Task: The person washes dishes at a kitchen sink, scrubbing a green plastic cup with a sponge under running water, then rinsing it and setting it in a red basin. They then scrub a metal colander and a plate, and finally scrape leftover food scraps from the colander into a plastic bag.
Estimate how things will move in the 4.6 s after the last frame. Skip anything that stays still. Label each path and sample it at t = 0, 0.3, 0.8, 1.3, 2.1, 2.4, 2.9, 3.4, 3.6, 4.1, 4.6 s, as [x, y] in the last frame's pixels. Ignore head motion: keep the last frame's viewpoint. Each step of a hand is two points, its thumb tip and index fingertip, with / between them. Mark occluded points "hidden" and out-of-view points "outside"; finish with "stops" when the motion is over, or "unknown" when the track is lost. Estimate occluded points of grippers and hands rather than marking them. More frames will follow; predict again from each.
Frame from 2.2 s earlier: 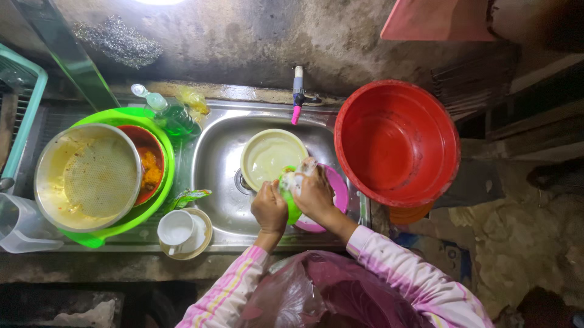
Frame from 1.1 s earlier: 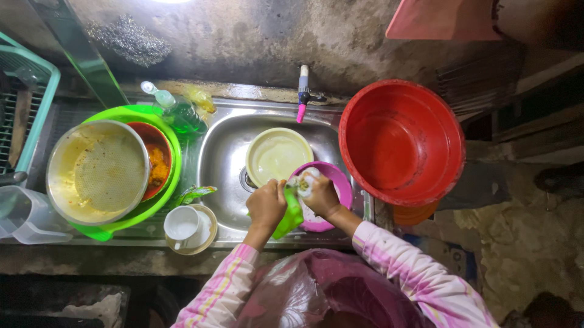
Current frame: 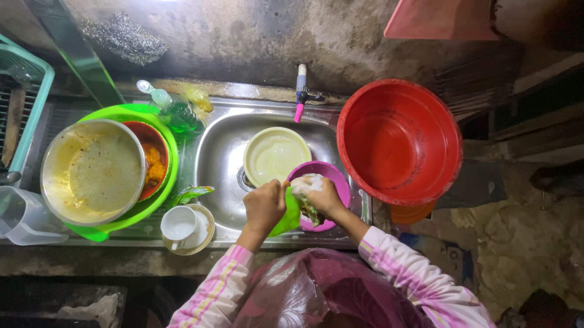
green plastic cup: [287, 213] [288, 214] [269, 201] [280, 205] [295, 229] [295, 220] [289, 217] [291, 201] [286, 189] [297, 193] [281, 191]
worn soapy sponge: [308, 199] [309, 203] [316, 216] [295, 180] [317, 207] [314, 195] [317, 197] [328, 201] [332, 202] [308, 179] [296, 185]
left hand: [287, 183]/[278, 192] [287, 182]/[280, 193] [264, 172]/[257, 185] [283, 178]/[274, 186] [283, 191]/[289, 198] [278, 185]/[280, 196] [274, 183]/[275, 193] [270, 165]/[271, 177] [264, 161]/[264, 176] [288, 189]/[294, 184] [281, 191]/[284, 198]
right hand: [300, 189]/[295, 184] [305, 192]/[298, 183] [314, 206]/[307, 194] [291, 180]/[285, 169] [310, 212]/[308, 209] [302, 209]/[295, 202] [309, 206]/[301, 197] [311, 223]/[305, 204] [328, 189]/[318, 183] [303, 188]/[298, 180] [294, 185]/[291, 183]

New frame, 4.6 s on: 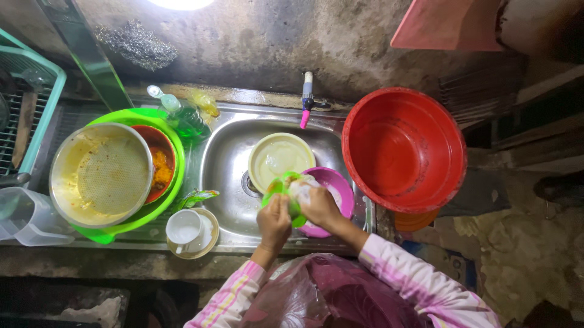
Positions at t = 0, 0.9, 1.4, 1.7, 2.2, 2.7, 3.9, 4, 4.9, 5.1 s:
green plastic cup: [285, 196] [288, 207] [290, 214] [294, 218] [293, 217] [286, 214] [289, 188] [286, 185] [273, 179] [284, 172]
worn soapy sponge: [300, 190] [311, 202] [298, 190] [301, 184] [304, 185] [314, 204] [329, 161] [319, 166] [290, 171] [294, 187]
left hand: [285, 197]/[288, 203] [293, 202]/[292, 206] [277, 192]/[278, 197] [288, 190]/[282, 202] [288, 189]/[282, 201] [267, 182]/[272, 193] [275, 178]/[284, 175] [268, 175]/[279, 172] [264, 175]/[272, 172] [258, 167]/[268, 162]
right hand: [298, 191]/[295, 189] [305, 200]/[303, 201] [296, 198]/[290, 189] [293, 187]/[288, 179] [300, 187]/[292, 182] [306, 190]/[302, 188] [323, 147]/[318, 143] [318, 159]/[313, 154] [281, 178]/[289, 170] [283, 199]/[278, 189]

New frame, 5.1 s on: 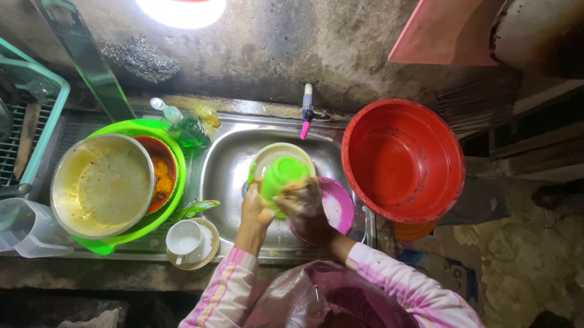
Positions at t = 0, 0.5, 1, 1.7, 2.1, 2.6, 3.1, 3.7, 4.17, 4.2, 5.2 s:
green plastic cup: [284, 181] [281, 197] [294, 215] [280, 206] [282, 208] [287, 200] [283, 191] [286, 205] [276, 211] [276, 206] [286, 217]
worn soapy sponge: [294, 197] [308, 179] [298, 182] [317, 194] [308, 210] hidden hidden [285, 216] [292, 206] [293, 199] [293, 185]
left hand: [258, 176]/[268, 172] [270, 188]/[279, 183] [287, 199]/[285, 202] [268, 177]/[277, 179] [286, 218]/[274, 182] [268, 193]/[281, 182] [260, 181]/[280, 180] [260, 192]/[278, 190] [264, 206]/[271, 186] [264, 206]/[270, 185] [264, 203]/[270, 190]
right hand: [283, 209]/[278, 199] [289, 191]/[290, 184] [300, 176]/[293, 175] [303, 183]/[288, 184] [290, 174]/[273, 187] [282, 229]/[279, 217] [275, 218]/[273, 200] [270, 241]/[273, 225] [261, 215]/[255, 210] [262, 210]/[255, 206] [288, 192]/[285, 183]

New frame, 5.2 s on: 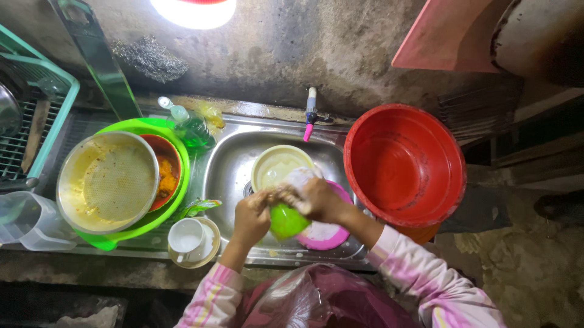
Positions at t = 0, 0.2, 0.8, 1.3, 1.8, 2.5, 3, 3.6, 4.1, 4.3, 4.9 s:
green plastic cup: [287, 219] [291, 221] [292, 226] [294, 221] [302, 231] [293, 227] [301, 234] [290, 227] [295, 221] [303, 219] [293, 209]
worn soapy sponge: [295, 187] [295, 188] [296, 191] [315, 198] [301, 195] [311, 194] [298, 194] [310, 196] [319, 196] [318, 187] [309, 183]
left hand: [265, 204]/[272, 191] [268, 203]/[273, 191] [271, 210]/[279, 196] [271, 204]/[275, 202] [285, 205]/[292, 205] [271, 210]/[275, 206] [284, 210]/[290, 206] [271, 212]/[274, 210] [269, 207]/[273, 204] [274, 230]/[285, 202] [279, 202]/[285, 192]
right hand: [290, 193]/[287, 184] [293, 203]/[289, 195] [300, 199]/[295, 196] [314, 191]/[301, 184] [306, 200]/[301, 196] [301, 199]/[289, 195] [302, 207]/[293, 199] [307, 208]/[291, 194] [317, 203]/[302, 187] [312, 194]/[306, 180] [302, 183]/[298, 181]

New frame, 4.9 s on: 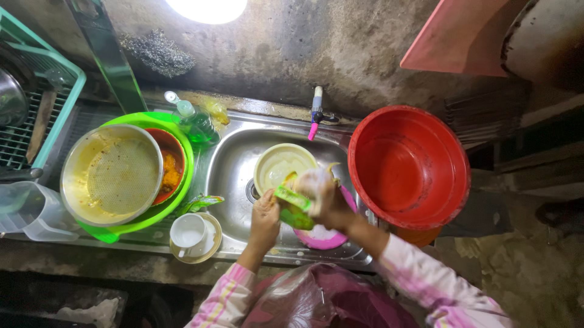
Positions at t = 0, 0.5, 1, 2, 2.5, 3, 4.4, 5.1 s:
green plastic cup: [295, 208] [301, 211] [302, 213] [298, 218] [239, 190] [290, 179] [302, 167] [296, 174]
worn soapy sponge: [313, 182] [323, 187] [323, 185] [319, 189] [316, 220] [323, 223] stops
left hand: [281, 200]/[288, 190] [285, 184]/[287, 187] [287, 185]/[291, 186] [286, 189]/[286, 195] [226, 189]/[227, 184] [280, 180]/[282, 173] [285, 158]/[290, 158] [279, 154]/[289, 163]
right hand: [305, 182]/[302, 180] [311, 191]/[305, 183] [309, 192]/[303, 185] [308, 194]/[304, 189] [306, 227]/[308, 221] [331, 140]/[338, 134] [317, 163]/[311, 164] [304, 171]/[305, 174]

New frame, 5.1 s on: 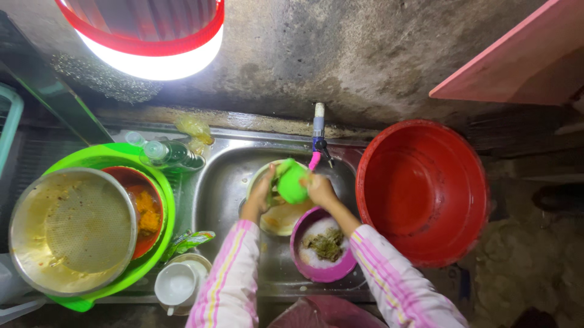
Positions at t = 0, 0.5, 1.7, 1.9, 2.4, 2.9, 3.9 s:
green plastic cup: [292, 182] [304, 173] [231, 210] [232, 212] [238, 212] [238, 216] [261, 206]
left hand: [273, 162]/[284, 168] [277, 172]/[292, 169] [219, 194]/[215, 199] [225, 195]/[223, 198] [227, 188]/[229, 197] [240, 196]/[216, 198] [249, 203]/[254, 197]
right hand: [300, 178]/[302, 180] [299, 191]/[297, 184] [283, 174]/[278, 173] [257, 193]/[252, 193] [251, 196]/[247, 194] [250, 216]/[247, 212] [317, 206]/[314, 207]

